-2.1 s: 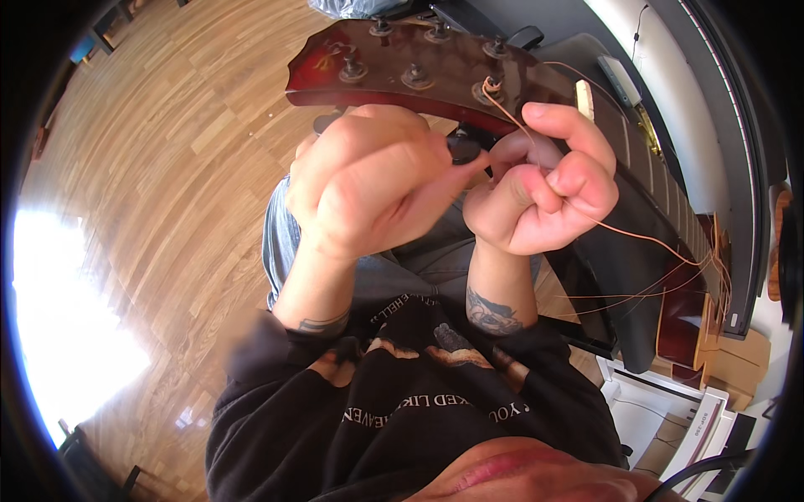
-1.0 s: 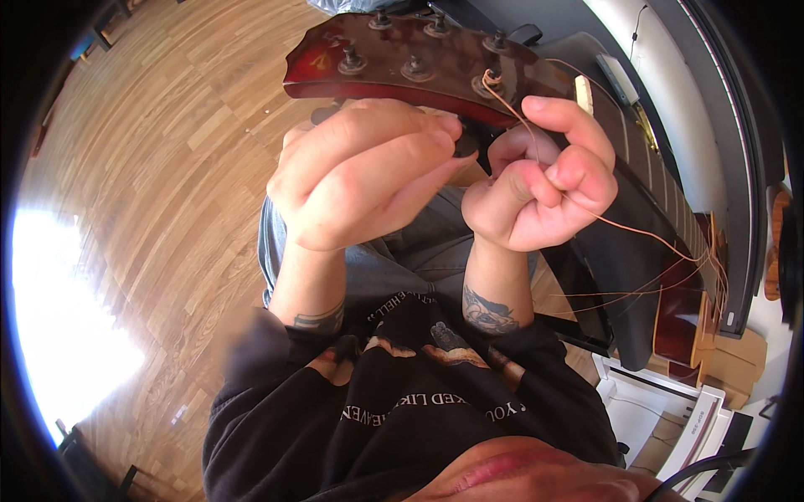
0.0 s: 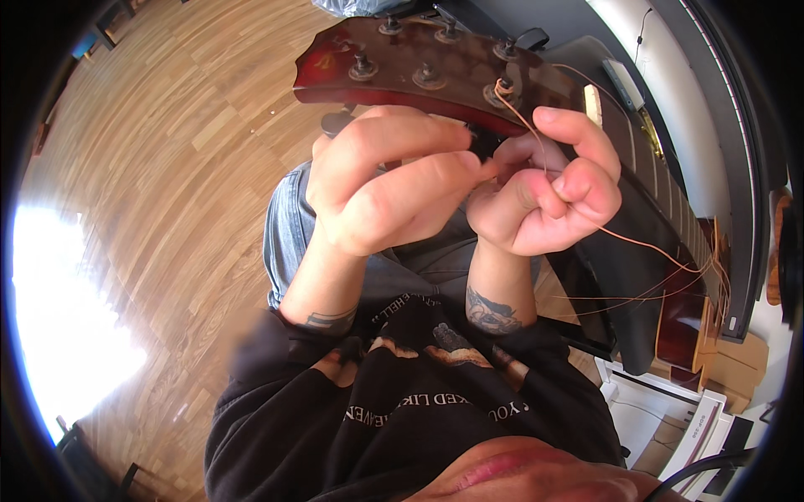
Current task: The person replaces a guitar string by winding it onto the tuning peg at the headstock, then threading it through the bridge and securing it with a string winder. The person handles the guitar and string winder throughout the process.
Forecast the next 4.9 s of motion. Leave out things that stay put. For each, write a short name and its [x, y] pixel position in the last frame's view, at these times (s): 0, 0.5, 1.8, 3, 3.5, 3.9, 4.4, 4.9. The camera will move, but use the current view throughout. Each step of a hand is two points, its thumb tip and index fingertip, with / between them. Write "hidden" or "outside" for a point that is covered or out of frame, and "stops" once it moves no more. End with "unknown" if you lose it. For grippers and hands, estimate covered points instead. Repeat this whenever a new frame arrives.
copper-colored guitar string: [593, 225] [599, 230] [597, 244] [595, 239] [593, 235] [591, 234] [612, 239] [625, 221]
left hand: [477, 154]/[460, 156] [499, 173]/[511, 174] [483, 140]/[491, 140] [473, 136]/[443, 174] [452, 147]/[487, 133] [491, 162]/[473, 144] [469, 161]/[481, 166] [488, 153]/[479, 135]
right hand: [532, 153]/[553, 173] [561, 183]/[585, 182] [538, 198]/[563, 204] [532, 203]/[555, 187] [524, 195]/[550, 191] [522, 192]/[549, 195] [557, 206]/[586, 209] [609, 202]/[637, 192]

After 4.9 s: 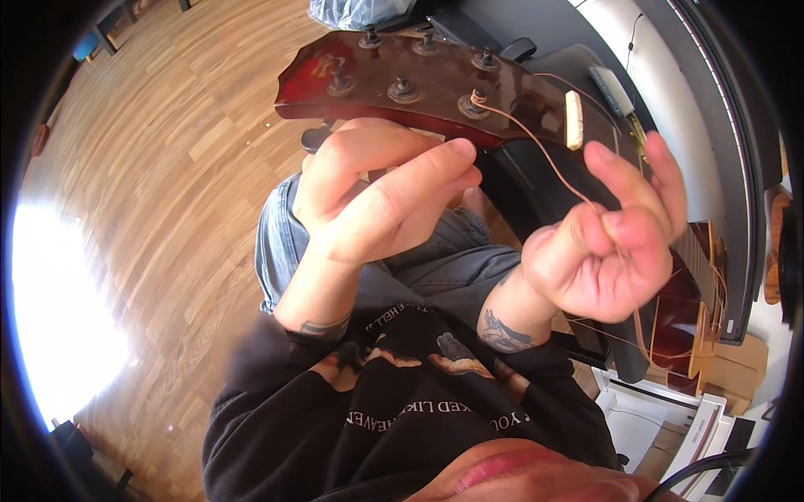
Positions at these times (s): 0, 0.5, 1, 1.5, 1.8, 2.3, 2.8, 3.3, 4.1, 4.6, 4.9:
dark red acoustic guitar: [535, 103] [527, 104] [525, 102] [555, 111] [551, 110] [558, 113] [565, 111] [532, 102] stops
copper-colored guitar string: [607, 226] [620, 161] [626, 161] [648, 181] [627, 216] [653, 210] [667, 227] [655, 195] [634, 191] stops
left hand: [473, 164]/[461, 146] [460, 155]/[476, 156] [451, 152]/[464, 149] [493, 106]/[524, 93] [495, 98]/[510, 98] [504, 94]/[517, 95] [516, 106]/[539, 104] [464, 146]/[503, 145] [439, 156]/[448, 146] [432, 134]/[440, 122] [436, 127]/[443, 106]
right hand: [590, 208]/[619, 197] [632, 163]/[644, 156] [630, 158]/[642, 168] [640, 170]/[668, 180] [615, 200]/[689, 179] [650, 178]/[621, 141] [705, 261]/[635, 240] [717, 208]/[649, 236] [731, 234]/[665, 261] stops

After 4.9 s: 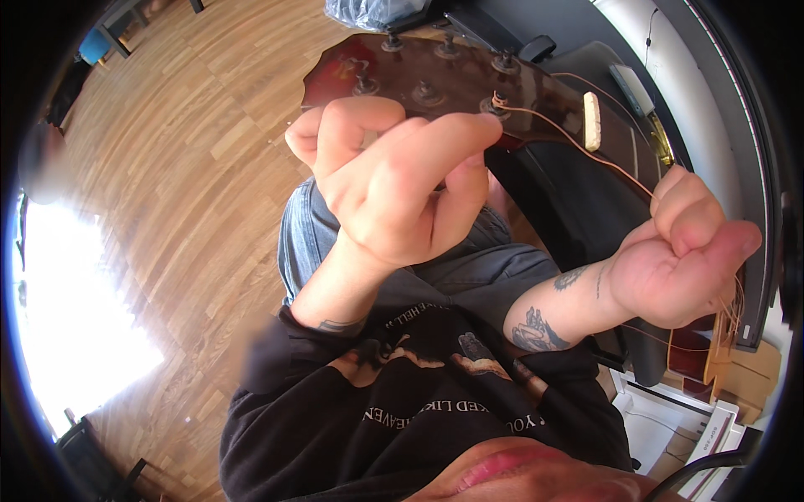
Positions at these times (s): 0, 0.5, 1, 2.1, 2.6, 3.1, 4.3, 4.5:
dark red acoustic guitar: [553, 104] [550, 105] [551, 105] [562, 106] [540, 90] [667, 192] [558, 95] [547, 87]
copper-colored guitar string: [655, 198] [653, 199] [653, 200] [659, 205] [647, 222] [632, 276] [620, 195] [621, 192]
left hand: [461, 133]/[469, 113] [466, 133]/[459, 91] [465, 171]/[463, 160] [537, 140]/[553, 132] [513, 133]/[531, 131] [496, 111]/[504, 98] [456, 141]/[496, 134] [443, 151]/[451, 136]
right hand: [750, 246]/[686, 271] [745, 239]/[684, 269] [746, 240]/[683, 269] [750, 261]/[689, 272] [547, 159]/[583, 116] [550, 118]/[568, 122] [576, 168]/[612, 165] [581, 181]/[608, 168]

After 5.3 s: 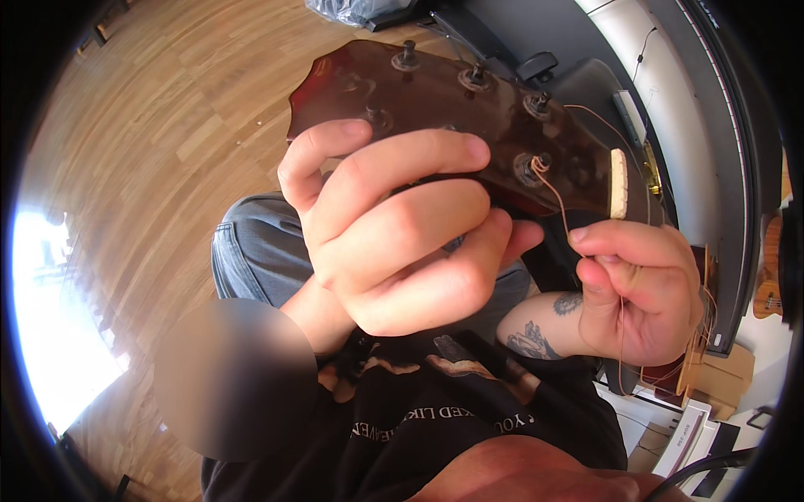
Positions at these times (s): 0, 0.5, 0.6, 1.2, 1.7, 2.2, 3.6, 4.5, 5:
left hand: [511, 220]/[498, 234] [505, 223]/[505, 236] [507, 222]/[497, 234] [486, 206]/[515, 218] [513, 230]/[465, 227] [480, 245]/[453, 263] [521, 236]/[524, 251] [479, 248]/[486, 248] [477, 232]/[493, 266]
right hand: [570, 262]/[608, 259] [570, 260]/[607, 256] [567, 261]/[605, 255] [557, 252]/[599, 260] [563, 254]/[601, 256] [561, 257]/[604, 262] [560, 265]/[602, 269] [559, 272]/[604, 272] unknown

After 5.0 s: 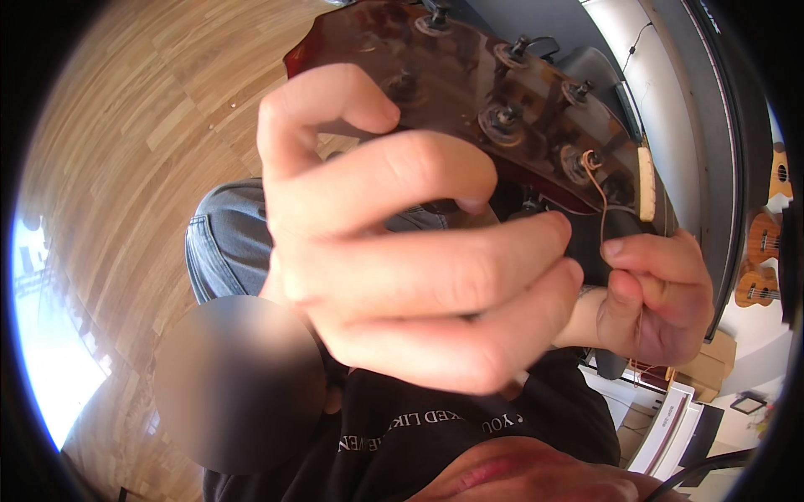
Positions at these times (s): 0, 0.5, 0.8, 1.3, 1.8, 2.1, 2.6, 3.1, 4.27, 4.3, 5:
left hand: [504, 229]/[549, 277] [506, 227]/[546, 242] [533, 200]/[557, 230] [536, 210]/[565, 217] [533, 218]/[564, 219] [505, 229]/[500, 237] [551, 237]/[580, 220] [547, 198]/[559, 199] [519, 228]/[544, 214] [516, 225]/[538, 208] [504, 187]/[567, 160]

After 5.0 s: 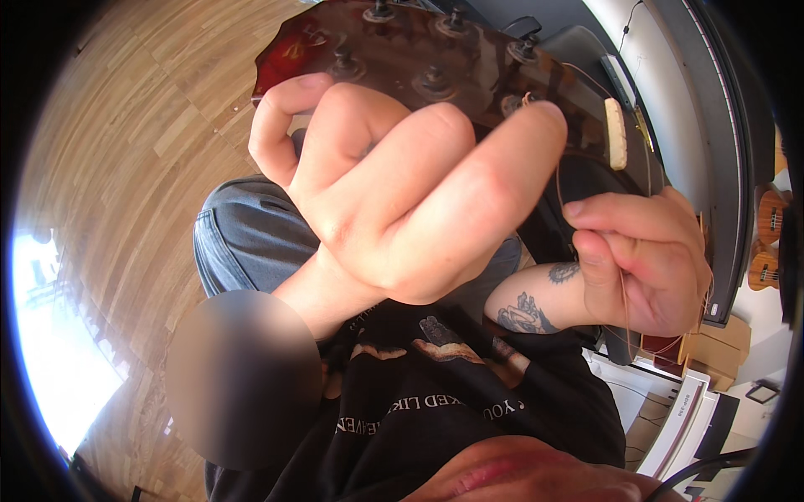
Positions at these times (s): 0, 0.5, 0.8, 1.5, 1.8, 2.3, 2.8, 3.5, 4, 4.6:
copper-colored guitar string: [621, 271] [624, 271] [624, 271] [621, 270] [621, 268] [622, 271] [623, 275] [627, 275] [631, 283] [631, 285]
left hand: [464, 146]/[513, 105] [476, 163]/[490, 181] [474, 164]/[511, 175] [475, 157]/[457, 198] [474, 170]/[453, 195] [471, 221]/[464, 234] [487, 199]/[513, 178] [481, 226]/[481, 225] [483, 172]/[498, 182] [475, 162]/[469, 162]
right hand: [568, 232]/[607, 239] [573, 228]/[609, 234] [575, 230]/[610, 236] [571, 230]/[608, 240] [573, 230]/[606, 240] [574, 231]/[605, 239] [575, 236]/[613, 248] [579, 232]/[615, 246] [575, 244]/[616, 254] [567, 251]/[611, 255]

